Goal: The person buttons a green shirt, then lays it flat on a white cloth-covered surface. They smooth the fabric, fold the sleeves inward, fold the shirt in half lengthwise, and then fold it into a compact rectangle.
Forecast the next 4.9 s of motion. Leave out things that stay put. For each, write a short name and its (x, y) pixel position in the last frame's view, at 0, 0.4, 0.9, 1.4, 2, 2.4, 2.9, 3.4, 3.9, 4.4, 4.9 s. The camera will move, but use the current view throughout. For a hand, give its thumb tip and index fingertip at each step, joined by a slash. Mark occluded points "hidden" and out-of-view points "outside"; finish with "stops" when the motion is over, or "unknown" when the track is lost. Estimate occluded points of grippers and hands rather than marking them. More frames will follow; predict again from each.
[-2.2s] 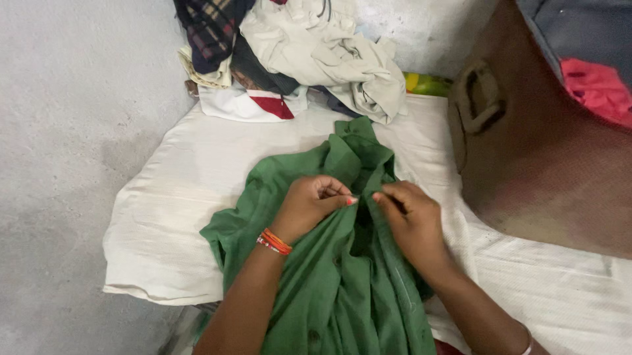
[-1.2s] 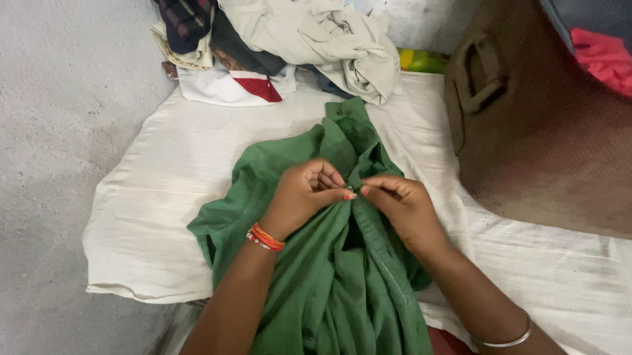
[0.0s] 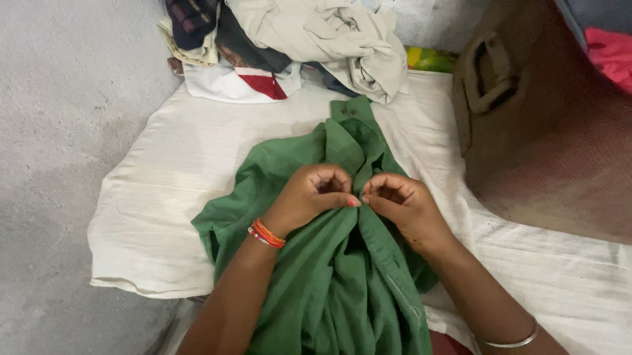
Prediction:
green button-up shirt: (327, 245) (327, 250) (341, 250) (337, 242) stops
left hand: (355, 202)/(346, 195) (353, 197)/(353, 201) (375, 175)/(376, 174) (368, 184)/(373, 179) (373, 189)/(370, 183) (367, 181)/(369, 183) (364, 172)/(370, 171) (370, 181)/(370, 174) (372, 185)/(369, 184) (375, 179)/(372, 187) (368, 177)/(367, 181)
right hand: (370, 201)/(366, 195) (368, 199)/(369, 189) (393, 179)/(393, 170) (383, 182)/(382, 170) (385, 182)/(379, 173) (384, 180)/(380, 172) (383, 184)/(398, 164) (390, 185)/(399, 160) (387, 182)/(398, 164) (374, 185)/(392, 171) (374, 187)/(381, 177)

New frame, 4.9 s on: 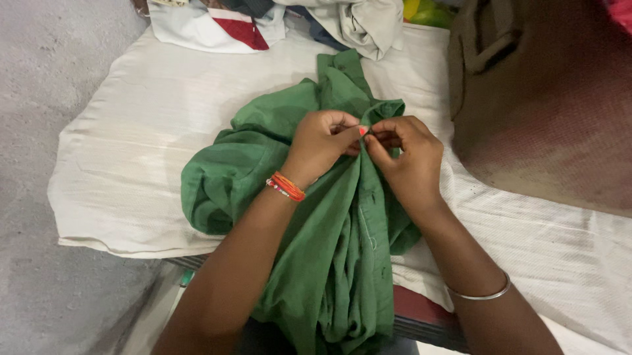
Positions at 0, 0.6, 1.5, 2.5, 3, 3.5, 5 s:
left hand: (363, 129)/(361, 133) (367, 131)/(357, 110) (368, 132)/(359, 104) (362, 136)/(349, 111) (367, 133)/(358, 101) (368, 136)/(360, 91) (362, 99)/(358, 74)
right hand: (369, 138)/(377, 128) (380, 132)/(379, 127) (374, 134)/(377, 125) (382, 136)/(382, 131) (385, 133)/(386, 123) (378, 139)/(385, 127) (373, 133)/(375, 130)

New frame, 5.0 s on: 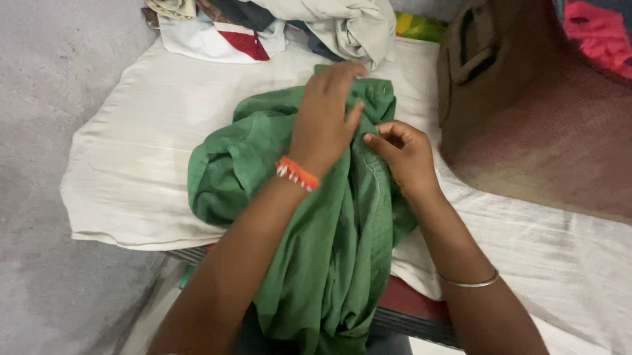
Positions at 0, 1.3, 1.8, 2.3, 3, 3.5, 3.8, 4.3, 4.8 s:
left hand: (355, 105)/(352, 81) (368, 133)/(354, 120) (364, 136)/(362, 124) (362, 136)/(361, 127) (361, 137)/(361, 126) (363, 139)/(357, 121) (356, 138)/(355, 119) (364, 141)/(362, 114) (359, 139)/(354, 112)
right hand: (367, 137)/(369, 135) (382, 126)/(384, 126) (375, 130)/(376, 127) (387, 126)/(382, 127) (376, 137)/(374, 132) (367, 142)/(371, 133) (370, 143)/(369, 127) (374, 138)/(373, 132) (378, 139)/(377, 131)

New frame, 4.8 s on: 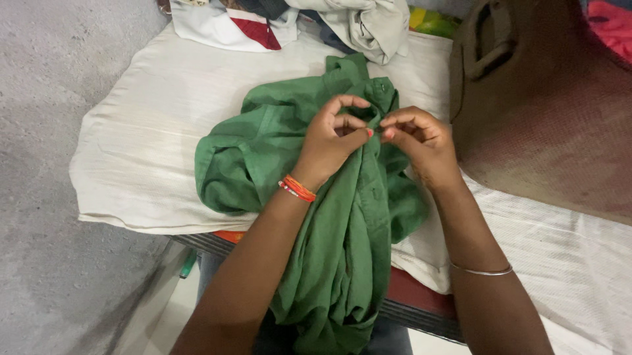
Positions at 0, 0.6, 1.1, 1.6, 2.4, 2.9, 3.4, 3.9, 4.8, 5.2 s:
green button-up shirt: (330, 195) (330, 195) (334, 197) (343, 189) (329, 189) (325, 188) (329, 189) (332, 192) stops
left hand: (369, 132)/(364, 105) (369, 125)/(361, 111) (367, 94)/(352, 83) (390, 123)/(367, 66) (352, 113)/(346, 110) (349, 158)/(344, 148) (372, 141)/(367, 125) (371, 133)/(370, 118) (378, 131)/(369, 125) (372, 132)/(362, 128)
right hand: (387, 133)/(387, 124) (384, 132)/(387, 120) (363, 156)/(365, 154) (398, 127)/(403, 129) (383, 136)/(389, 134) (385, 148)/(385, 140) (388, 126)/(398, 124) (390, 132)/(392, 125) (389, 131)/(390, 123) (398, 123)/(392, 123)

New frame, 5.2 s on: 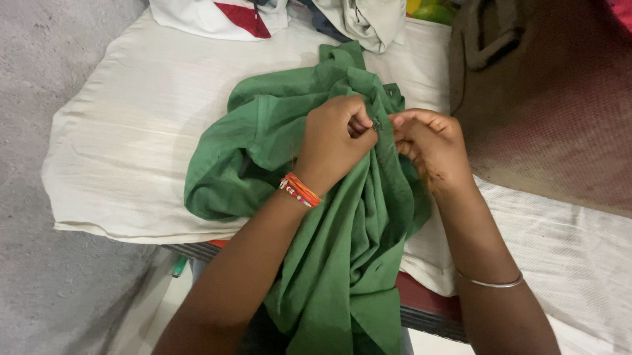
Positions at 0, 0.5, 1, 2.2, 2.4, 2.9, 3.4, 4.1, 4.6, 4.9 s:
green button-up shirt: (333, 194) (332, 193) (330, 191) (332, 195) (332, 193) (325, 185) (321, 181) (319, 190) (315, 183) (324, 187)
left hand: (373, 130)/(363, 125) (370, 131)/(368, 127) (380, 122)/(370, 126) (382, 122)/(375, 121) (384, 124)/(379, 122) (357, 83)/(351, 87) (360, 84)/(333, 68) (338, 181)/(328, 154) (361, 119)/(360, 108) (385, 125)/(373, 120)
right hand: (400, 119)/(393, 119) (385, 132)/(386, 126) (382, 129)/(388, 117) (393, 120)/(400, 123) (407, 117)/(409, 118) (409, 110)/(409, 123) (382, 132)/(386, 126) (399, 131)/(393, 124) (401, 117)/(400, 115) (404, 113)/(401, 109)

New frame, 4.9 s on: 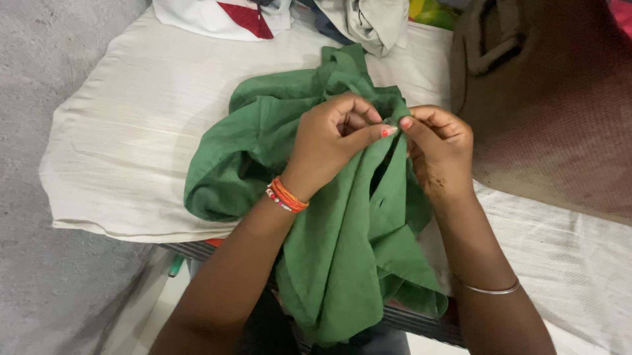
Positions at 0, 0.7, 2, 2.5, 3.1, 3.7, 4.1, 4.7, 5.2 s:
green button-up shirt: (326, 191) (333, 201) (331, 193) (332, 194) (333, 201) (335, 201) (337, 204) (335, 200) (331, 189)
left hand: (388, 130)/(375, 125) (398, 137)/(388, 122) (385, 131)/(383, 120) (386, 133)/(378, 119) (385, 141)/(389, 116) (385, 138)/(388, 128) (386, 140)/(387, 126) (376, 127)/(370, 117) (351, 94)/(344, 81)
right hand: (406, 119)/(403, 115) (397, 135)/(399, 125) (402, 124)/(408, 112) (404, 122)/(409, 111) (397, 135)/(402, 118) (396, 135)/(396, 130) (397, 129)/(404, 126) (420, 110)/(407, 116) (393, 127)/(392, 130)

